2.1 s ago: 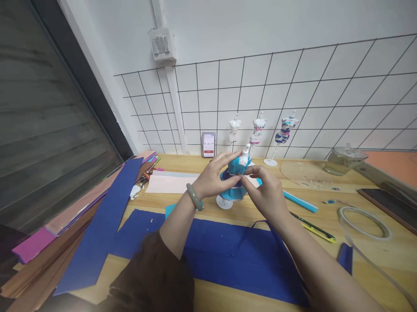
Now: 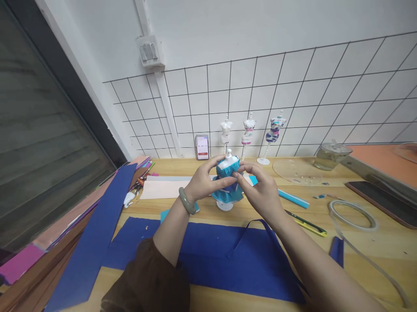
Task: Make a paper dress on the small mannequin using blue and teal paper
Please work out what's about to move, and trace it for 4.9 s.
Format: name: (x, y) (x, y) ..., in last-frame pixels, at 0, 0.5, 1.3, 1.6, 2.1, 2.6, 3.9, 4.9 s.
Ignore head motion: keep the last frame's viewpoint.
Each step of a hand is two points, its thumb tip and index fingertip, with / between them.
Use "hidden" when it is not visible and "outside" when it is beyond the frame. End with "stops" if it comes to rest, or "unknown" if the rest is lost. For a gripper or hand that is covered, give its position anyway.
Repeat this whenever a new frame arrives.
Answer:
small mannequin in teal and blue paper dress: (227, 183) (226, 184) (233, 195) (234, 193) (232, 194) (232, 194) (228, 189) (228, 190)
left hand: (233, 181)/(230, 157) (225, 171)/(223, 151) (236, 182)/(233, 148) (231, 180)/(232, 148) (236, 168)/(234, 158) (239, 171)/(231, 160) (232, 173)/(225, 150) (234, 172)/(226, 151)
right hand: (236, 174)/(237, 174) (240, 171)/(238, 165) (243, 169)/(240, 162) (245, 168)/(243, 161) (239, 175)/(239, 160) (239, 178)/(244, 150) (240, 177)/(241, 179) (238, 179)/(239, 180)

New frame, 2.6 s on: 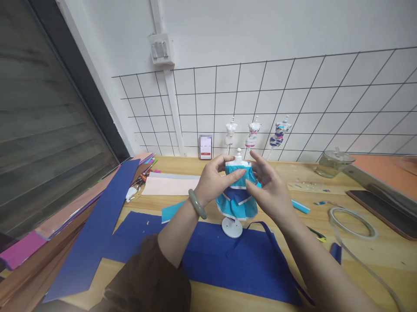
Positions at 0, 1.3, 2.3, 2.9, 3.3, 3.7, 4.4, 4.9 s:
small mannequin in teal and blue paper dress: (237, 194) (232, 189) stops
left hand: (245, 172)/(236, 161) (237, 174)/(231, 151) (240, 173)/(232, 151) (239, 168)/(228, 158) (238, 175)/(230, 150) (238, 176)/(229, 148) (237, 175)/(228, 147) (238, 175)/(226, 145)
right hand: (244, 179)/(250, 152) (245, 177)/(245, 180) (243, 179)/(244, 181) (248, 176)/(248, 180) (242, 178)/(244, 177) (241, 179)/(243, 181) (239, 181)/(244, 187) (244, 175)/(251, 186)

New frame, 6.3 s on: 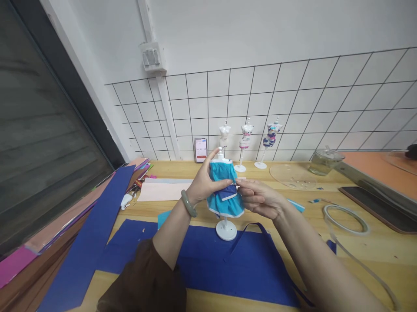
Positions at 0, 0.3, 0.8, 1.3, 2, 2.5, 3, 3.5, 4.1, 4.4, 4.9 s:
left hand: (234, 182)/(219, 149) (234, 183)/(219, 148) (235, 181)/(216, 148) (234, 184)/(217, 148) (232, 189)/(217, 148) (230, 189)/(214, 150) (229, 187)/(216, 150) (229, 189)/(216, 150) stops
right hand: (236, 179)/(241, 187) (234, 181)/(242, 190) (232, 184)/(237, 188) (232, 183)/(236, 186) (235, 181)/(240, 194) (234, 186)/(238, 191) (235, 184)/(236, 190) (235, 186)/(240, 191) (229, 185)/(239, 196) (227, 184)/(234, 195) (236, 184)/(240, 193)

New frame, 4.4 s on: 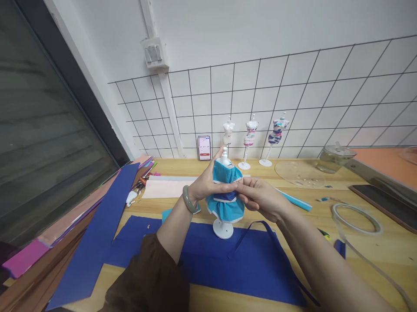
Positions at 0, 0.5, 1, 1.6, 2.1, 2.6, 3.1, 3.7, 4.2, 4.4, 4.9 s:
left hand: (236, 189)/(221, 148) (236, 188)/(222, 148) (236, 188)/(224, 148) (236, 190)/(228, 143) (228, 191)/(239, 163) (225, 191)/(237, 167) (225, 190)/(237, 167) (225, 190)/(243, 168) (226, 185)/(240, 170) stops
right hand: (231, 182)/(239, 193) (241, 182)/(245, 190) (239, 181)/(245, 188) (234, 186)/(240, 192) (240, 183)/(248, 193) (234, 188)/(246, 197) (230, 189)/(241, 197) (227, 188)/(241, 199) (227, 190)/(239, 199) (233, 189)/(242, 191) (231, 188)/(235, 193)

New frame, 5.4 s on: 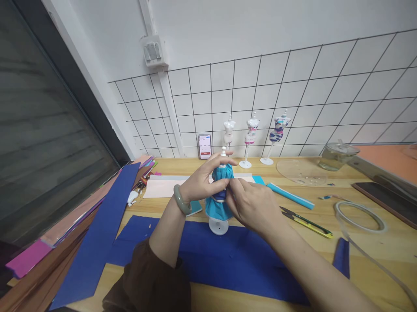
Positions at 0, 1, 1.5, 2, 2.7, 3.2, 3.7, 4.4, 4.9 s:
small mannequin in teal and blue paper dress: (221, 192) (220, 190) (219, 190) (220, 191) (212, 190) (205, 192) (217, 184) (226, 183) (226, 183)
left hand: (230, 183)/(240, 167) (228, 179)/(233, 166) (225, 179)/(232, 166) (228, 184)/(230, 172) (207, 158)/(211, 173) (204, 160)/(208, 175) (218, 170)/(219, 148) (227, 175)/(234, 167) (227, 175)/(235, 170)
right hand: (231, 189)/(234, 193) (233, 186)/(229, 178) (230, 192)/(225, 180) (242, 182)/(236, 168) (228, 194)/(219, 183) (210, 152)/(206, 156) (219, 146)/(224, 154) (236, 175)/(237, 160) (230, 179)/(226, 181)

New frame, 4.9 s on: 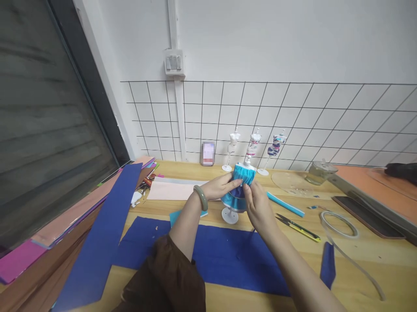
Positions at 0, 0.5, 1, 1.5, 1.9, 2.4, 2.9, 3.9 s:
left hand: (243, 181)/(246, 178) (244, 182)/(247, 182) (242, 184)/(248, 180) (242, 185)/(247, 179) (242, 185)/(246, 181) (242, 184)/(246, 181) (242, 184)/(246, 181) (238, 189)/(244, 179)
right hand: (245, 185)/(238, 187) (244, 185)/(238, 189) (243, 185)/(240, 192) (243, 186)/(241, 180) (242, 183)/(239, 183) (240, 185)/(236, 183) (241, 187)/(242, 180) (251, 191)/(249, 177)

